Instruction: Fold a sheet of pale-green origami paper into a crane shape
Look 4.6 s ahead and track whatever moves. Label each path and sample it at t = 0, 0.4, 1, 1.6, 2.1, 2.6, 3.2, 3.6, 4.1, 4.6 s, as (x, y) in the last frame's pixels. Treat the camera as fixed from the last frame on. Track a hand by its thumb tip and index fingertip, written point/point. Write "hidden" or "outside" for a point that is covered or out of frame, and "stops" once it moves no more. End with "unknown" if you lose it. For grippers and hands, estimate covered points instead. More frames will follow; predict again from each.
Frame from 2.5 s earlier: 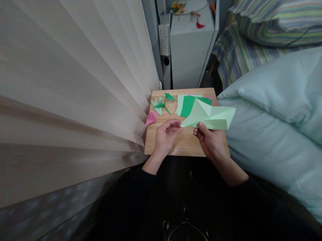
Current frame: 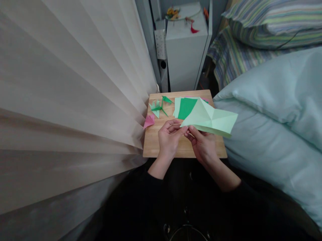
creased pale-green origami sheet: (210, 118) (219, 113) (219, 108) (216, 108) (220, 108) (226, 107) (231, 108) (232, 109) stops
left hand: (189, 127)/(179, 123) (194, 122)/(184, 119) (202, 117)/(196, 116) (196, 121)/(194, 118) (203, 117)/(192, 110) (202, 114)/(196, 114) (197, 112)/(195, 116) (196, 112)/(197, 118) (205, 115)/(199, 117) (207, 114)/(201, 117)
right hand: (189, 126)/(191, 125) (194, 121)/(197, 121) (202, 116)/(202, 117) (199, 117)/(200, 120) (205, 114)/(208, 113) (208, 113)/(210, 115) (204, 116)/(205, 118) stops

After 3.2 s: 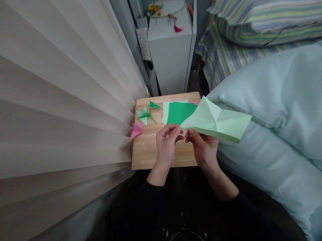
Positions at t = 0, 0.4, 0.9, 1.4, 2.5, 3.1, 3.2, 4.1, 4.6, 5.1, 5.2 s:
creased pale-green origami sheet: (216, 120) (217, 123) (219, 125) (218, 125) (213, 125) (213, 126) (214, 127) (209, 122) (208, 121) (206, 124) (206, 123)
left hand: (181, 125)/(181, 129) (180, 126)/(182, 131) (189, 130)/(184, 129) (191, 130)/(187, 131) (192, 129)/(187, 133) (192, 131)/(187, 136) (191, 130)/(187, 133) (189, 128)/(183, 131) (190, 129)/(188, 131) stops

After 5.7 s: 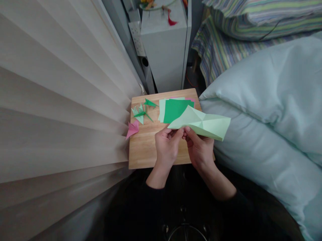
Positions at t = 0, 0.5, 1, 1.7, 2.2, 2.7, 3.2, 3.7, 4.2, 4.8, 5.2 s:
creased pale-green origami sheet: (202, 123) (202, 122) (200, 121) (205, 123) (208, 123) (215, 121) (215, 122) (218, 123) (218, 120) (228, 122) (234, 119)
left hand: (189, 126)/(185, 131) (189, 127)/(186, 132) (187, 129)/(185, 131) (184, 127)/(178, 133) (183, 127)/(176, 130) (178, 123)/(174, 124) (187, 129)/(180, 128) (189, 129)/(183, 127) (187, 131)/(184, 129) (190, 131)/(186, 133) (192, 132)/(189, 134)
right hand: (185, 127)/(188, 127) (187, 125)/(191, 129) (186, 127)/(189, 128) (190, 124)/(195, 124) (188, 125)/(193, 127) (192, 122)/(198, 127) (186, 127)/(190, 132) (187, 127)/(190, 132) (188, 129)/(190, 117) (191, 128)/(195, 120) (190, 125)/(196, 124)

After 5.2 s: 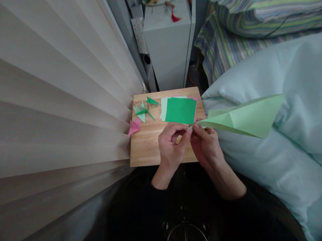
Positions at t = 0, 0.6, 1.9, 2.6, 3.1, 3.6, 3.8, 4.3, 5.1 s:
creased pale-green origami sheet: (239, 118) (242, 126) (242, 126) (178, 124) (181, 137) (183, 139) (184, 144) (185, 156) (182, 156)
left hand: (195, 130)/(192, 132) (190, 127)/(189, 130) (183, 127)/(186, 126) (167, 127)/(167, 126) (173, 130)/(167, 129) (178, 131)/(174, 135) (179, 131)/(173, 139) (183, 137)/(175, 143) (177, 132)/(172, 135)
right hand: (193, 124)/(199, 123) (195, 122)/(199, 125) (195, 121)/(200, 125) (176, 138)/(178, 134) (178, 137)/(181, 142) (179, 136)/(184, 143) (178, 139)/(186, 135) (175, 142)/(181, 149) (174, 150)/(180, 153)

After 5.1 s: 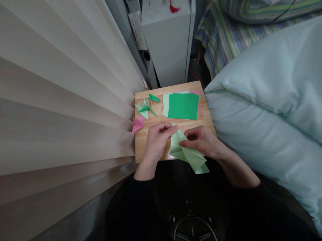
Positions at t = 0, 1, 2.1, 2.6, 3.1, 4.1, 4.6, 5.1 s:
creased pale-green origami sheet: (186, 150) (189, 148) (182, 148) (178, 135) (182, 138) (183, 145) (185, 148) (188, 163)
left hand: (180, 127)/(175, 130) (179, 125)/(177, 126) (174, 122)/(172, 124) (161, 118)/(160, 121) (179, 137)/(167, 113) (179, 135)/(177, 127) (181, 138)/(179, 133) (184, 148)/(183, 147)
right hand: (178, 145)/(184, 147) (177, 139)/(183, 144) (175, 147)/(179, 147) (180, 140)/(181, 124) (189, 131)/(193, 126) (186, 136)/(189, 129) (186, 134)/(187, 133) (184, 148)/(187, 147)

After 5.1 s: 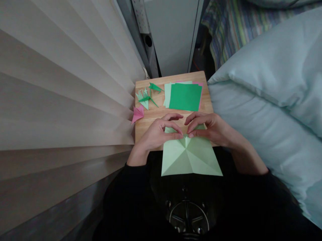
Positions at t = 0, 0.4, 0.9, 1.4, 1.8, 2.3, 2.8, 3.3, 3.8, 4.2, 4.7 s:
creased pale-green origami sheet: (188, 151) (189, 154) (189, 153) (189, 147) (185, 134) (188, 143) (181, 114) (168, 105) (170, 115) (171, 114) (178, 109)
left hand: (184, 137)/(184, 136) (188, 142)/(186, 139) (189, 141)/(184, 133) (184, 138)/(182, 125) (178, 126)/(177, 113) (180, 135)/(181, 128) (190, 129)/(188, 117) (161, 111)/(160, 103) (165, 122)/(160, 111) (157, 117)/(158, 113) (163, 118)/(167, 112)
right hand: (185, 136)/(188, 136) (183, 141)/(188, 141) (181, 143)/(187, 141) (186, 134)/(193, 133) (193, 118)/(198, 103) (189, 125)/(192, 119) (189, 119)/(184, 119) (182, 121)/(200, 94) (179, 129)/(172, 119) (176, 134)/(170, 128) (180, 118)/(181, 120)

